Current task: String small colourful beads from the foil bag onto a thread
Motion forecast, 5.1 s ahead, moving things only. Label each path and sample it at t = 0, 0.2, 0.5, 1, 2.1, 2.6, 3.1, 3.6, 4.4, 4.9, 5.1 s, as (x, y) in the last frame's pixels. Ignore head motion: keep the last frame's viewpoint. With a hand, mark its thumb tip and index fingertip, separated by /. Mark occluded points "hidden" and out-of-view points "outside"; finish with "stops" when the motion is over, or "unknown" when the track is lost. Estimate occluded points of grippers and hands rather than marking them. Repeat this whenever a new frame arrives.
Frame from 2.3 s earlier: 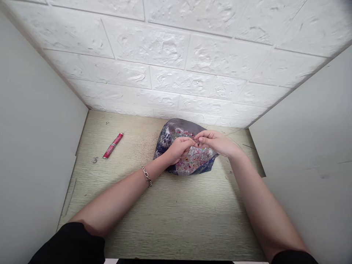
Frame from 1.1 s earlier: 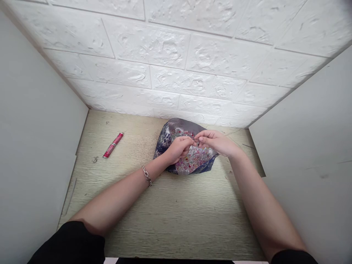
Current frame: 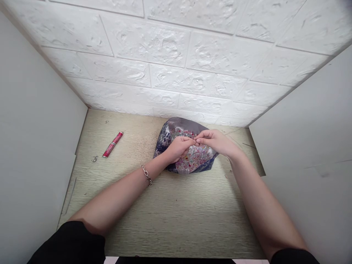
thin thread with small beads: (195, 141) (195, 139) (196, 138) (196, 136) (191, 136) (192, 134) (188, 133) (189, 134) (208, 168) (206, 163) (206, 163)
left hand: (196, 141)/(196, 147) (196, 138)/(192, 146) (197, 138)/(195, 144) (193, 136)/(196, 140) (192, 134)/(194, 140) (192, 134)/(193, 139) (189, 133)/(191, 136) (190, 133)/(191, 137) (205, 172)/(202, 176) (203, 167)/(199, 172) (202, 166)/(199, 171)
right hand: (196, 141)/(195, 143) (196, 141)/(195, 144) (197, 139)/(194, 141) (200, 133)/(198, 137) unknown

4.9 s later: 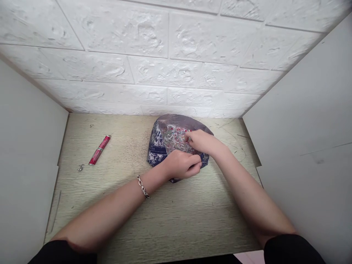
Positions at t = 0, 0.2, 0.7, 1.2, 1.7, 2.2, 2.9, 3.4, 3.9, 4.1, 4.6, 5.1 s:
thin thread with small beads: (200, 161) (200, 160) (201, 160) (200, 157) (200, 158) (200, 157) (200, 158) (191, 138) stops
left hand: (198, 165)/(194, 170) (197, 163)/(194, 169) (198, 164)/(195, 166) (197, 160)/(194, 164) (198, 161)/(194, 165) (198, 160)/(193, 164) (198, 161)/(194, 165) (193, 141)/(194, 144) (190, 138)/(192, 141) stops
right hand: (192, 141)/(186, 142) (192, 142)/(182, 138) (187, 140)/(184, 143) (196, 139)/(190, 143) (191, 141)/(189, 145) (193, 141)/(189, 143) (192, 145)/(190, 147) (191, 125)/(192, 132) (193, 130)/(190, 128) (192, 133)/(189, 130) stops

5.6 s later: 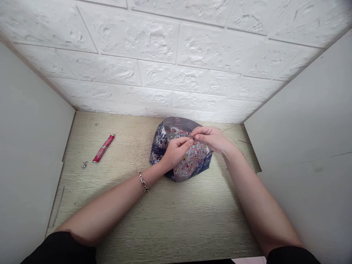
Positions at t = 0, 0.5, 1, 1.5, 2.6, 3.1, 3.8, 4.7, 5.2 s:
thin thread with small beads: (193, 139) (192, 139) (192, 139) (192, 139) (188, 137) (186, 135) (190, 132) (192, 142) (193, 141)
left hand: (194, 141)/(195, 147) (193, 141)/(195, 146) (194, 141)/(198, 145) (194, 141)/(198, 143) (189, 137)/(196, 145) (187, 135)/(186, 149) (189, 137)/(190, 142) (187, 138)/(189, 144) (185, 136)/(190, 143)
right hand: (194, 138)/(192, 136) (194, 137)/(192, 137) (194, 136)/(191, 137) (196, 135)/(193, 134) (191, 136)/(191, 138) (188, 135)/(185, 139) (194, 125)/(193, 129) (197, 141)/(195, 146) (197, 141)/(195, 144)

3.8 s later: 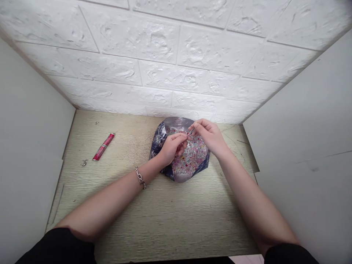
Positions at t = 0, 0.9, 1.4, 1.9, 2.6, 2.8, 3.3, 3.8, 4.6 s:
thin thread with small beads: (189, 132) (191, 141) (192, 140) (196, 137) (232, 134) (221, 136) (198, 135) (207, 136) (211, 140)
left hand: (188, 136)/(189, 141) (187, 138)/(188, 144) (184, 136)/(189, 142) (179, 128)/(186, 136) (199, 157)/(206, 160) (191, 149)/(193, 153) (199, 125)/(203, 137) (205, 135)/(220, 131) (205, 142)/(207, 135)
right hand: (194, 124)/(193, 128) (196, 140)/(194, 145) (196, 141)/(194, 143) (203, 137)/(203, 141) outside/(346, 85) unknown

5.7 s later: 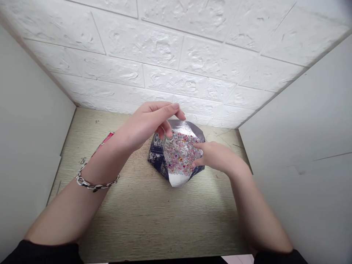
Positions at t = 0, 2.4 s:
thin thread with small beads: (179, 117) (219, 144)
left hand: (181, 106)/(182, 121) (208, 152)/(205, 170)
right hand: (193, 164)/(192, 151) (276, 138)/(250, 153)

